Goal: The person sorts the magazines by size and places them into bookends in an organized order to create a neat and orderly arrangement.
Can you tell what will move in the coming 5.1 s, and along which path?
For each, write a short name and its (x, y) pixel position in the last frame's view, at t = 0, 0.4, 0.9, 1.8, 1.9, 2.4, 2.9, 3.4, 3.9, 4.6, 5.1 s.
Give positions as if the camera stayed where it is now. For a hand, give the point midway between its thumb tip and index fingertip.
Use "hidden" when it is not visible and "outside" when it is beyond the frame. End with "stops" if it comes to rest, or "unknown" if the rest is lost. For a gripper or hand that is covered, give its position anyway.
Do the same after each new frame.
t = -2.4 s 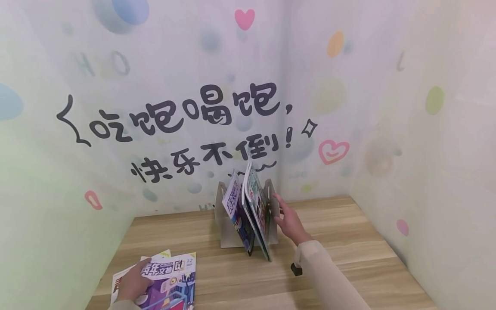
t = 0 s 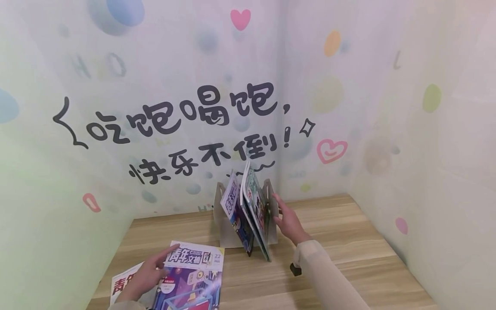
purple illustrated magazine: (191, 282) (194, 281) (198, 280) (208, 275) (210, 274) (216, 270) (221, 263) (223, 255) (223, 243) (220, 224) (222, 213)
left hand: (173, 258) (176, 256) (178, 253) (187, 246) (188, 246) (193, 244) (196, 242) (200, 236) (201, 230) (201, 218) (204, 209)

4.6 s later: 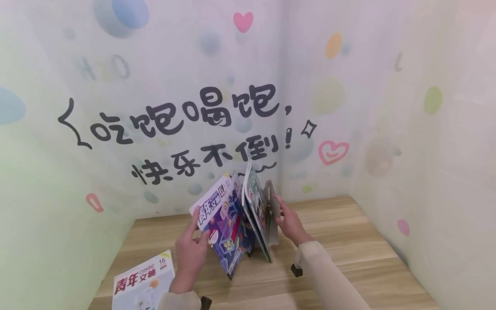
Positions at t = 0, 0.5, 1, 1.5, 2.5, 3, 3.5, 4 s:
purple illustrated magazine: (222, 224) (224, 213) (227, 208) (231, 206) (236, 208) (237, 211) stops
left hand: (203, 218) (206, 209) (212, 203) (220, 201) (227, 204) (230, 205) (232, 206) (233, 208)

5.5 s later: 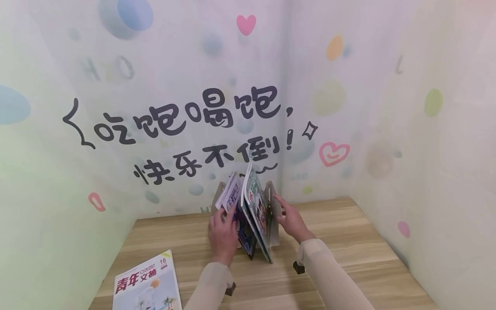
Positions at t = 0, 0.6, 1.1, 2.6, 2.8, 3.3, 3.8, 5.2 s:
left hand: (234, 213) (230, 220) (222, 227) (186, 254) (180, 257) (169, 265) (162, 269) (145, 278)

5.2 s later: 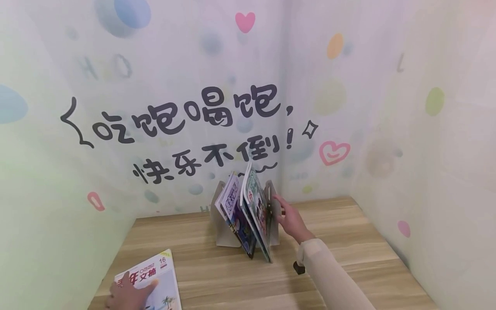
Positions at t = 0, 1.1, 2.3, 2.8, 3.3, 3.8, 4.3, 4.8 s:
white magazine with red title: (150, 292) (155, 294) (158, 294) (157, 293) (162, 287) (168, 281) (173, 281) (179, 279)
left hand: (145, 277) (132, 285) (131, 281) (130, 279) (135, 269) (143, 260) (149, 258) (154, 255)

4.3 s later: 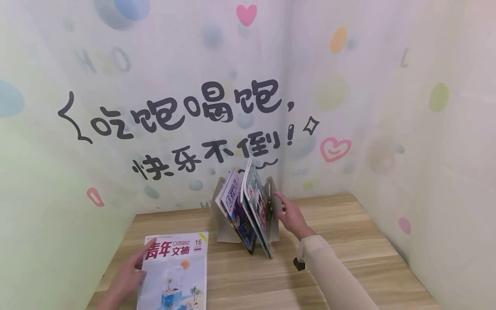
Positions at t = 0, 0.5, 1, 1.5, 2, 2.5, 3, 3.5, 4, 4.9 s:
white magazine with red title: (174, 277) (179, 276) (185, 275) (191, 272) (201, 266) (209, 256) (213, 252) (218, 244) (217, 232) (216, 216)
left hand: (149, 255) (154, 252) (160, 250) (167, 244) (177, 238) (183, 231) (185, 232) (188, 230) (186, 224) (192, 213)

